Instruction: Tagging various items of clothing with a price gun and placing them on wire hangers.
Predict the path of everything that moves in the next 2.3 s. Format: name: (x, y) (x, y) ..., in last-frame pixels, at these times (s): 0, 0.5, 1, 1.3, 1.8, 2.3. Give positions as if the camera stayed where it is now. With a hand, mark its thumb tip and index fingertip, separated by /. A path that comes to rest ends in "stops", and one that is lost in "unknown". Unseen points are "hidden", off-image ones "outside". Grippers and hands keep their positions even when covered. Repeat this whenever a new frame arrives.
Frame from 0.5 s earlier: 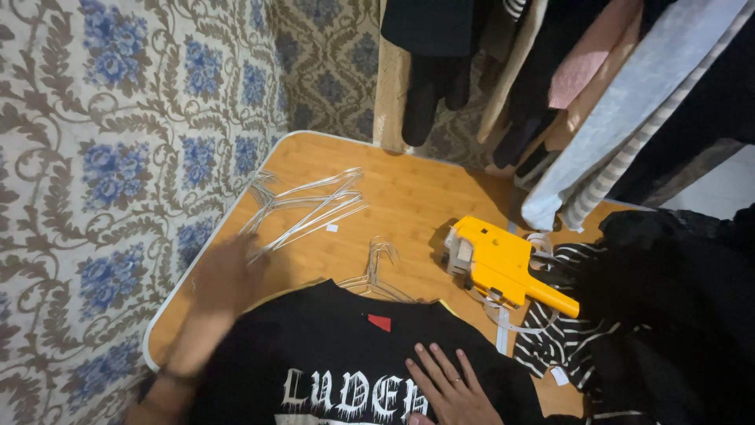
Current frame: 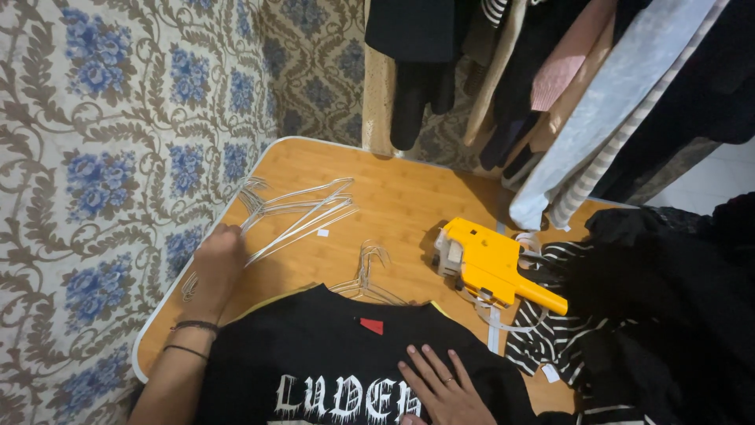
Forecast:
silver wire hanger: (267, 234) (263, 220) (258, 195) (365, 242) (419, 257) (451, 146)
left hand: (235, 235)/(235, 240) (234, 223)/(237, 223) (230, 212)/(229, 209) (302, 245)/(299, 242) (366, 261)/(369, 251) (334, 288)/(312, 274)
right hand: (402, 418)/(406, 364) (400, 420)/(404, 365) (408, 412)/(409, 365) (446, 297)/(463, 254) (436, 248)/(426, 257) (517, 198)/(493, 213)

